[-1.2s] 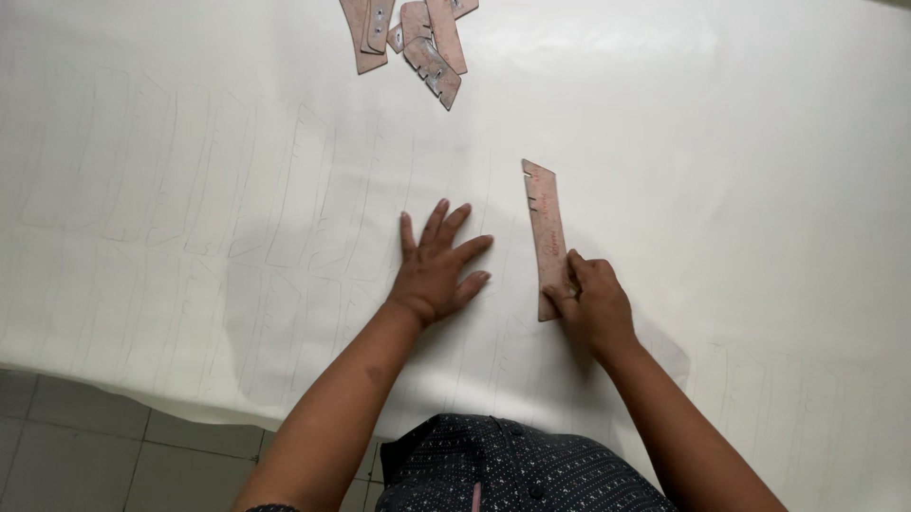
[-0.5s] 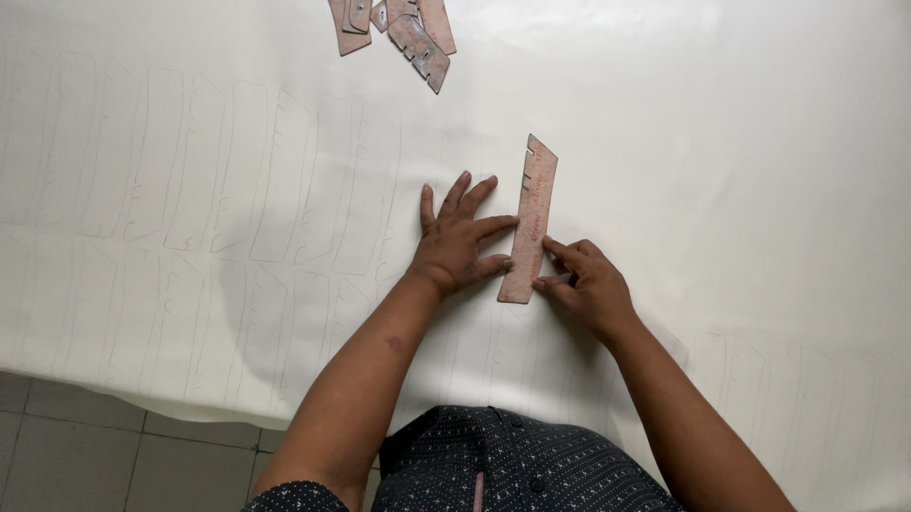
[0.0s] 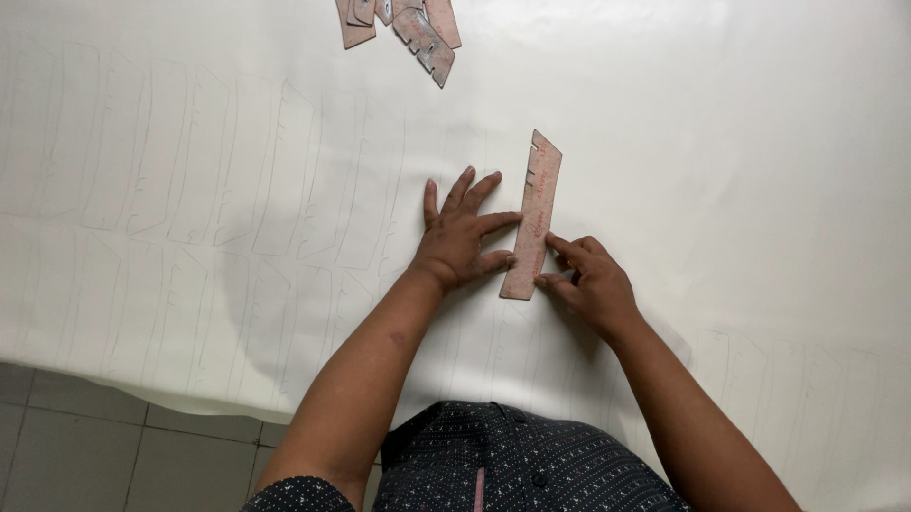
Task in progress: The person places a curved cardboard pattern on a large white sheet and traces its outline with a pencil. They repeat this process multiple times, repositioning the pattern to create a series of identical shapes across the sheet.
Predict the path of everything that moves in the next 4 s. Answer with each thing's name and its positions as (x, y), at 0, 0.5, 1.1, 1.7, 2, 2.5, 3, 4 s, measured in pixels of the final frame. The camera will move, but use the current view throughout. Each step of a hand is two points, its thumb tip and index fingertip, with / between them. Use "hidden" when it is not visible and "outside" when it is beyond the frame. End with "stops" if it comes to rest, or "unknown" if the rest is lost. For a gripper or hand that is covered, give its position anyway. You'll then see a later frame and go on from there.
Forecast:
small thin pencil: (567, 274) (567, 276) (565, 276) (564, 276) (564, 276) hidden hidden (552, 150)
right hand: (538, 281)/(548, 238) (537, 282)/(549, 239) (539, 281)/(547, 238) (537, 282)/(544, 238) (538, 282)/(544, 238) (512, 250)/(514, 250) (500, 281)/(505, 281) (537, 152)/(540, 153)

